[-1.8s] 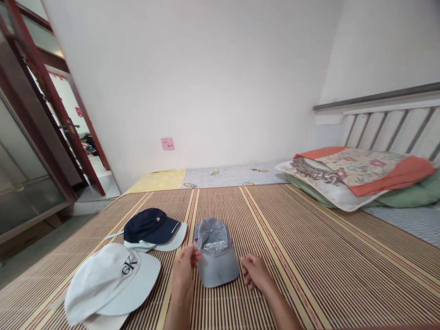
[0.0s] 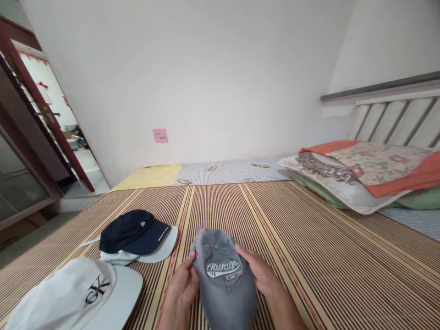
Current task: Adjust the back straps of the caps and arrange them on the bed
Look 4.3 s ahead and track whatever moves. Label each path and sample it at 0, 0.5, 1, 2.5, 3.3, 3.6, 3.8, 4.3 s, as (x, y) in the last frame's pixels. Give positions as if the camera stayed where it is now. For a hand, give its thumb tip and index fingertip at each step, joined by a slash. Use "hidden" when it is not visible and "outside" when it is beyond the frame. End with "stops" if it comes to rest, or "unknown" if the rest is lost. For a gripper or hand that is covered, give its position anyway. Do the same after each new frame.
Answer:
gray baseball cap: (223, 276) (225, 263) (221, 252) (226, 278) (229, 276) (231, 282) stops
left hand: (196, 254)/(200, 246) (202, 249)/(203, 241) (200, 261)/(202, 254) (212, 276)/(214, 281) (214, 261)/(217, 266) (215, 264)/(218, 272) (216, 266)/(219, 271) (218, 261)/(218, 268)
right hand: (235, 246)/(228, 252) (240, 245)/(236, 241) (243, 261)/(241, 263) (229, 281)/(242, 286) (237, 263)/(236, 264) (241, 257)/(243, 266) (240, 264)/(239, 265) (245, 253)/(237, 232)

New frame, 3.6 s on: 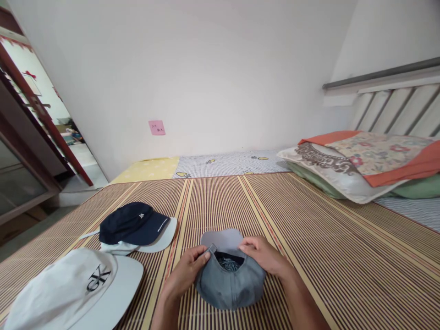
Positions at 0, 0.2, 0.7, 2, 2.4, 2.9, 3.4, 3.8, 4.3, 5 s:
right hand: (238, 246)/(241, 255) (237, 252)/(237, 254) (243, 242)/(235, 222) (232, 239)/(228, 243) (231, 234)/(224, 238) (226, 241)/(226, 248) (225, 246)/(228, 257) (223, 245)/(225, 253) (223, 245)/(221, 248) (230, 257)/(230, 256)

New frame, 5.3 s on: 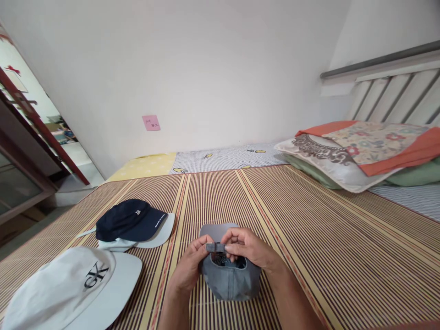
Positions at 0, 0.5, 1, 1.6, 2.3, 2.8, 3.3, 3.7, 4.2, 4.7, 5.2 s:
left hand: (213, 243)/(211, 255) (210, 233)/(209, 243) (213, 239)/(209, 249) (211, 242)/(206, 249) (216, 246)/(209, 251) (225, 257)/(226, 248) (229, 256)/(230, 253) (229, 252)/(228, 256) (229, 248)/(228, 254) stops
right hand: (223, 250)/(222, 245) (219, 249)/(216, 240) (222, 251)/(219, 245) (231, 251)/(225, 244) (219, 255)/(217, 251) (223, 235)/(224, 237) (225, 236)/(227, 243) (229, 243)/(228, 245) (231, 247)/(227, 246) (232, 248)/(225, 249) (229, 245)/(224, 246)

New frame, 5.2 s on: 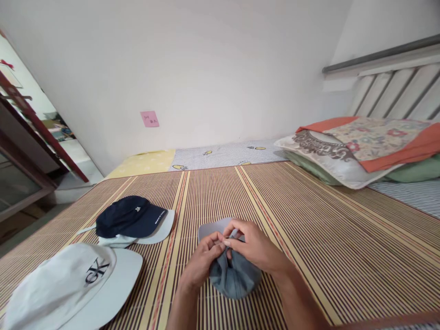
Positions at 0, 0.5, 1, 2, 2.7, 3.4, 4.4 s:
left hand: (228, 243)/(228, 247) (222, 241)/(217, 242) (224, 242)/(222, 244) (223, 241)/(224, 240) (220, 241)/(214, 245) (223, 243)/(215, 250) (210, 247)/(207, 257)
right hand: (229, 241)/(224, 242) (229, 250)/(223, 245) (227, 250)/(222, 245) (232, 247)/(226, 241) (235, 245)/(232, 242) (230, 244)/(224, 239) (242, 238)/(237, 241)

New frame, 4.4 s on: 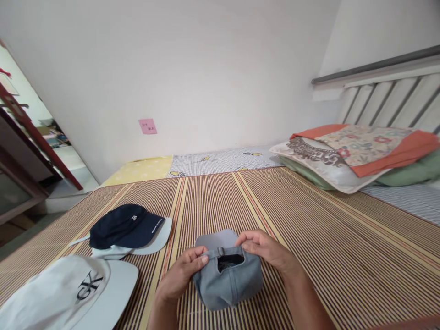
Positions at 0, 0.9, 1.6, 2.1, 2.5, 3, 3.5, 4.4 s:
left hand: (209, 256)/(206, 267) (207, 266)/(206, 272) (212, 262)/(213, 261) (211, 258)/(206, 261) (215, 255)/(209, 260) (218, 255)/(209, 260) (218, 254)/(210, 257) (213, 254)/(214, 259)
right hand: (240, 246)/(236, 248) (235, 264)/(235, 262) (224, 265)/(218, 258) (225, 264)/(219, 254) (225, 265)/(218, 255) (224, 265)/(217, 256) (224, 263)/(217, 254) (224, 255)/(217, 248)

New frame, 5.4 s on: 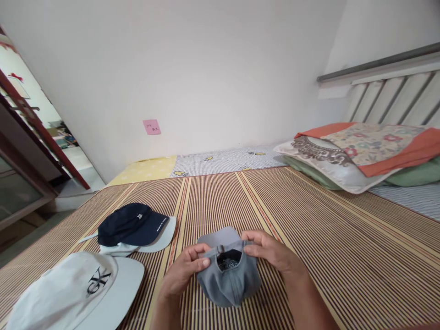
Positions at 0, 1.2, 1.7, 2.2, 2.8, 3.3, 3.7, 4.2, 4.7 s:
gray baseball cap: (228, 268) (231, 271) (226, 279) (228, 264) (227, 267) (228, 267) (230, 266) stops
left hand: (211, 261)/(214, 261) (187, 250)/(188, 243) unknown
right hand: (243, 250)/(248, 252) (259, 230)/(249, 236) (260, 276)/(249, 269) (251, 216)/(233, 221) (255, 218)/(235, 221) (254, 216)/(238, 218) (256, 214)/(238, 218) (254, 219)/(240, 223) (246, 222)/(240, 222)

